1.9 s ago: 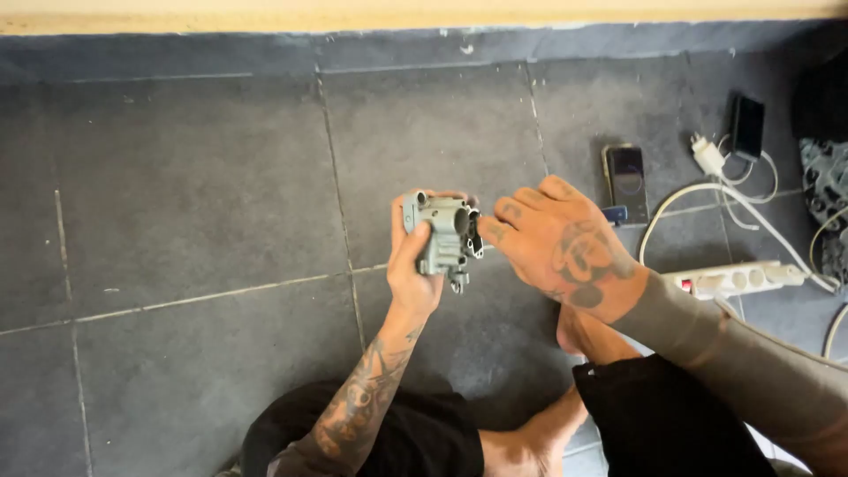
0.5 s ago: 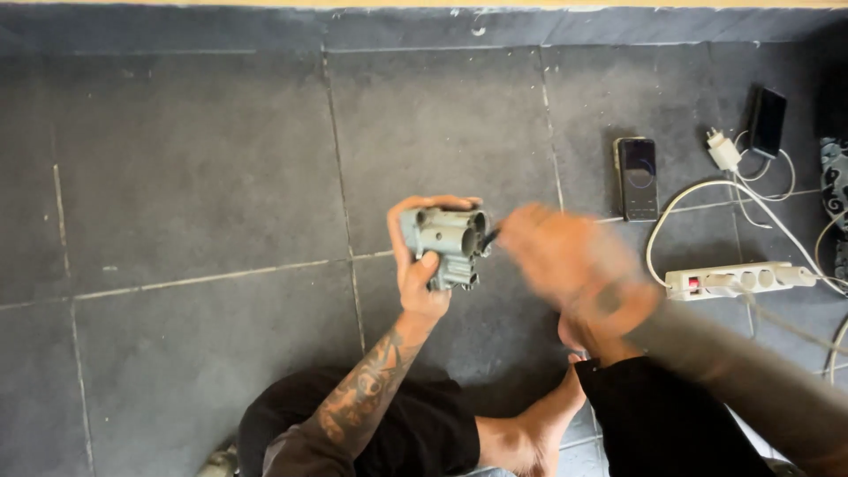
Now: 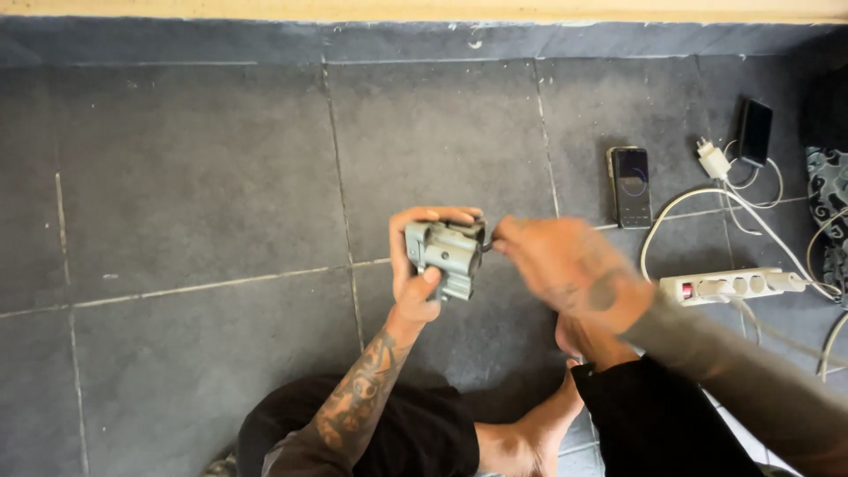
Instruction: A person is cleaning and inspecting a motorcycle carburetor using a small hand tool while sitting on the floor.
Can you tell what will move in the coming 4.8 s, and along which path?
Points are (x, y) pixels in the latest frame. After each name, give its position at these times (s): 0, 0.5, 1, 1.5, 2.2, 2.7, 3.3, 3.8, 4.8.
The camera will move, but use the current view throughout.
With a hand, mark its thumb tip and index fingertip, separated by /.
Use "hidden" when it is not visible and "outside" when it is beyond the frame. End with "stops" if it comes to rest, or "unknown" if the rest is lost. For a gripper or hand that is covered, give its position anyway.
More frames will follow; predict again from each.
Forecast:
grey metal carburetor body: (445, 254) (445, 257) (462, 249) (464, 246) (452, 250) (462, 252) (432, 250) (458, 261) (470, 283)
small blue cleaning brush: (543, 252) (559, 237) (555, 233) (556, 244) (588, 260) (565, 268) (591, 268) (569, 286) (574, 302)
left hand: (436, 271)/(433, 221) (434, 274)/(434, 221) (449, 243)/(453, 211) (452, 257)/(456, 212) (434, 252)/(448, 213) (450, 249)/(453, 214) (393, 234)/(439, 212) (433, 252)/(462, 221) (460, 292)/(475, 240)
right hand: (507, 244)/(504, 252) (511, 241)/(535, 265) (502, 239)/(510, 233) (503, 244)/(501, 241) (540, 273)/(515, 256) (522, 277)/(517, 264) (563, 275)/(542, 253) (533, 294)/(547, 311) (539, 300)/(520, 295)

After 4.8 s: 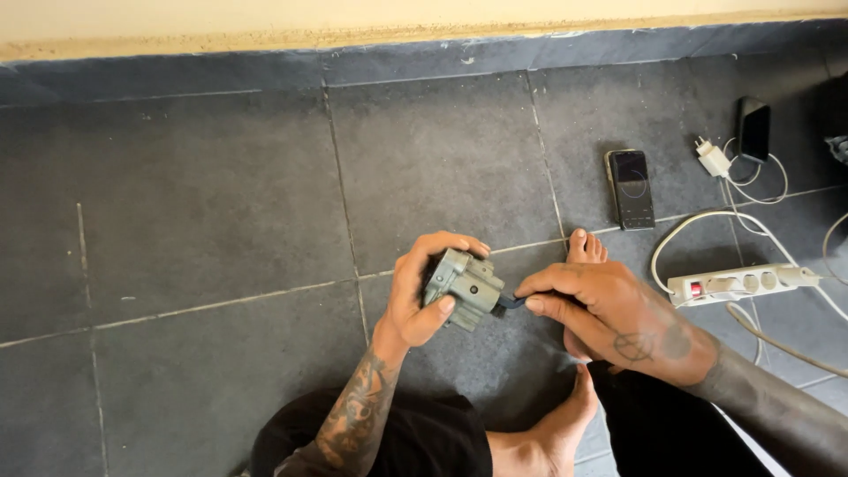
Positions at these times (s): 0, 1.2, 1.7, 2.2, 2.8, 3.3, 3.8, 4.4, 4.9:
grey metal carburetor body: (464, 288) (440, 274) (476, 280) (477, 286) (454, 260) (476, 276) (460, 272) (474, 281) (479, 284)
small blue cleaning brush: (570, 302) (556, 324) (573, 314) (574, 302) (571, 302) (557, 273) (628, 212) (602, 252) (585, 268)
left hand: (454, 296)/(467, 246) (434, 292)/(425, 240) (472, 291)/(472, 242) (469, 293)/(482, 246) (428, 239)/(460, 228) (456, 253)/(485, 245) (434, 245)/(474, 243) (457, 265)/(491, 241) (461, 266)/(495, 244)
right hand: (535, 302)/(517, 299) (537, 334)/(535, 317) (553, 331)/(538, 302) (557, 307)/(532, 304) (556, 313)/(543, 296) (513, 306)/(505, 289) (594, 223)/(587, 217) (578, 263)/(567, 247) (559, 277)/(553, 266)

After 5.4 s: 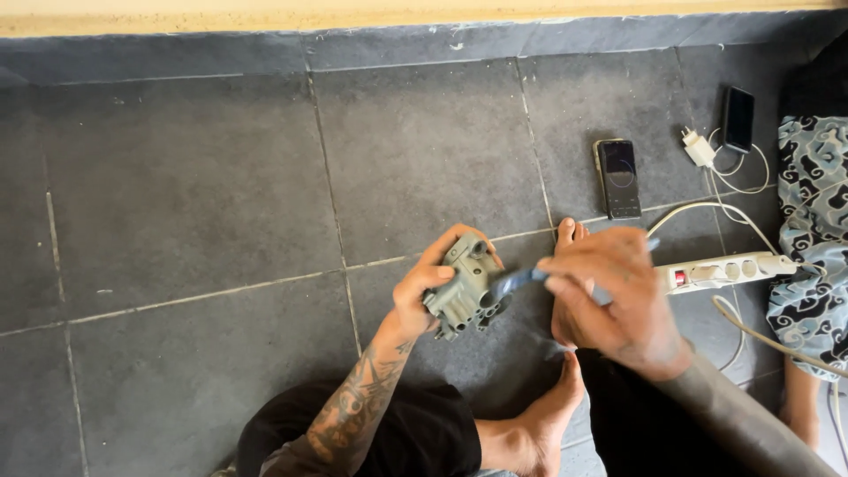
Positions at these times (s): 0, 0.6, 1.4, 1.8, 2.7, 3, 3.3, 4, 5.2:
small blue cleaning brush: (572, 265) (577, 245) (568, 264) (580, 246) (586, 257) (585, 280) (575, 308) stops
left hand: (454, 281)/(494, 250) (441, 250)/(472, 236) (441, 252)/(475, 239) (434, 257)/(479, 232) (431, 260)/(472, 233) (427, 267)/(455, 235) (423, 275)/(456, 241) (435, 281)/(464, 242) (434, 281)/(464, 242)
right hand: (547, 283)/(539, 265) (552, 254)/(546, 247) (537, 280)/(527, 268) (549, 260)/(542, 245) (560, 266)/(553, 253) (577, 285)/(563, 275) (564, 305)/(554, 299) (560, 306)/(539, 299) (565, 309)/(554, 295)

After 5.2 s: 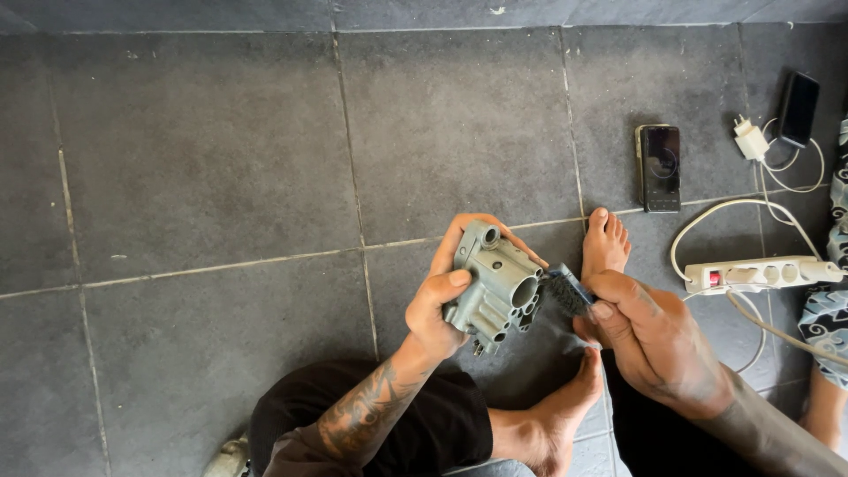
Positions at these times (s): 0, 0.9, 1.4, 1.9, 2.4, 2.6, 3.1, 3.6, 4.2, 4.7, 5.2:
grey metal carburetor body: (496, 285) (498, 283) (498, 285) (496, 283) (498, 284) (499, 284) (504, 287) (505, 289) (519, 347) (497, 207) (586, 289)
small blue cleaning brush: (607, 315) (609, 315) (608, 316) (607, 310) (623, 301) (625, 302) (631, 301) (647, 276) (697, 271) (753, 279) (757, 325)
left hand: (468, 276)/(501, 235) (472, 277)/(501, 235) (474, 279)/(502, 236) (472, 277)/(500, 235) (473, 279)/(501, 236) (476, 280)/(501, 235) (481, 283)/(504, 236) (478, 271)/(520, 245) (490, 324)/(557, 305) (471, 182)/(519, 175) (578, 243)/(605, 234)
right hand: (600, 310)/(589, 294) (602, 311)/(594, 292) (604, 310)/(594, 294) (603, 307)/(598, 287) (605, 306)/(604, 285) (605, 305)/(607, 290) (610, 305)/(612, 291) (619, 292)/(612, 263) (683, 284)/(682, 255) (661, 232)/(657, 211) (691, 362)/(694, 327)

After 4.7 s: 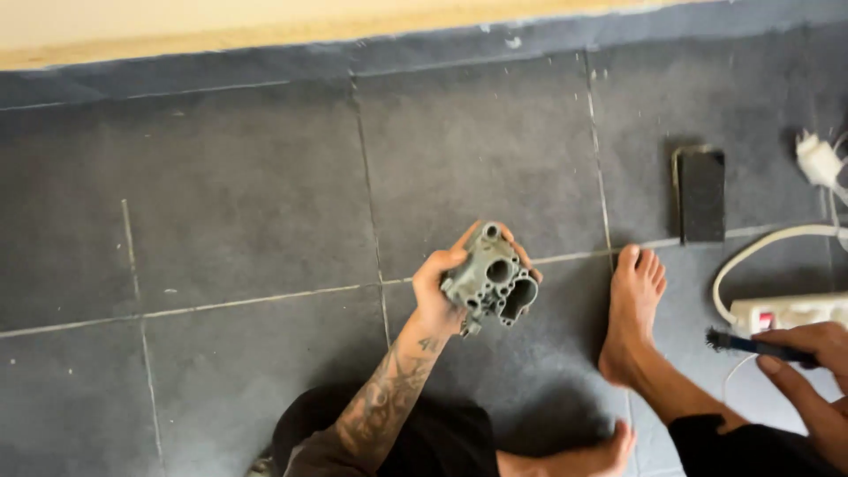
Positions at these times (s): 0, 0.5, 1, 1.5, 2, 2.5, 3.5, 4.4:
grey metal carburetor body: (492, 278) (578, 373) outside outside (465, 467) (492, 373) (468, 425) (472, 402)
small blue cleaning brush: (788, 354) (766, 434) outside outside (589, 453) (552, 332) (590, 345) (612, 381)
left hand: (462, 257)/(517, 242) (564, 333)/(599, 317) outside outside (435, 475)/(457, 408) (479, 365)/(489, 328) (459, 433)/(475, 384) (449, 402)/(465, 366)
right hand: (683, 291)/(680, 267) (693, 461)/(693, 428) outside outside (541, 468)/(547, 471) (524, 340)/(526, 335) (534, 365)/(539, 362) (575, 419)/(545, 382)

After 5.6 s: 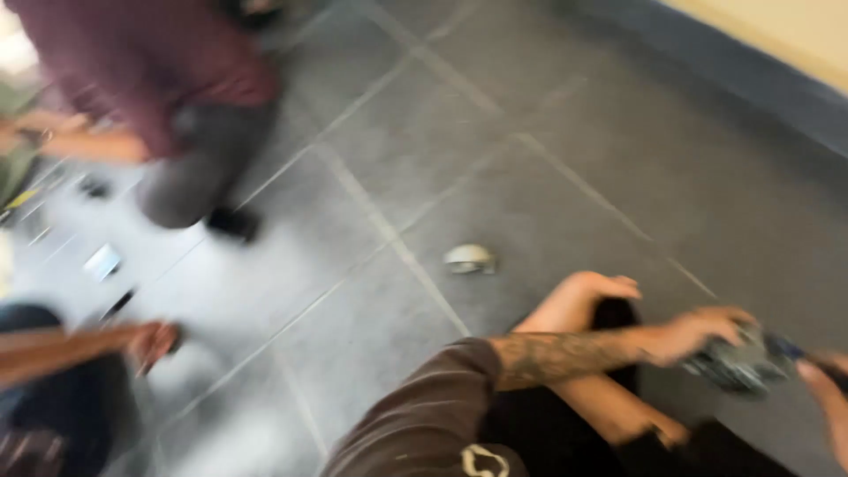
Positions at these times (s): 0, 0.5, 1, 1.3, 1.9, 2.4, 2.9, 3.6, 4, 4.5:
grey metal carburetor body: (737, 358) outside (736, 349) (645, 336) (617, 316) (614, 315) (624, 318) (621, 319) (622, 324) (622, 327)
small blue cleaning brush: (815, 364) (781, 347) (745, 329) (722, 318) (756, 307) (754, 309) (726, 303) (696, 326) (712, 333) (725, 326)
left hand: (695, 320)/(713, 309) (680, 339)/(729, 308) (684, 349)/(744, 321) (634, 325)/(648, 303) (600, 305)/(622, 290) (599, 303)/(618, 284) (611, 310)/(629, 294) (613, 312)/(633, 293) (611, 319)/(635, 300) (604, 318)/(639, 303)

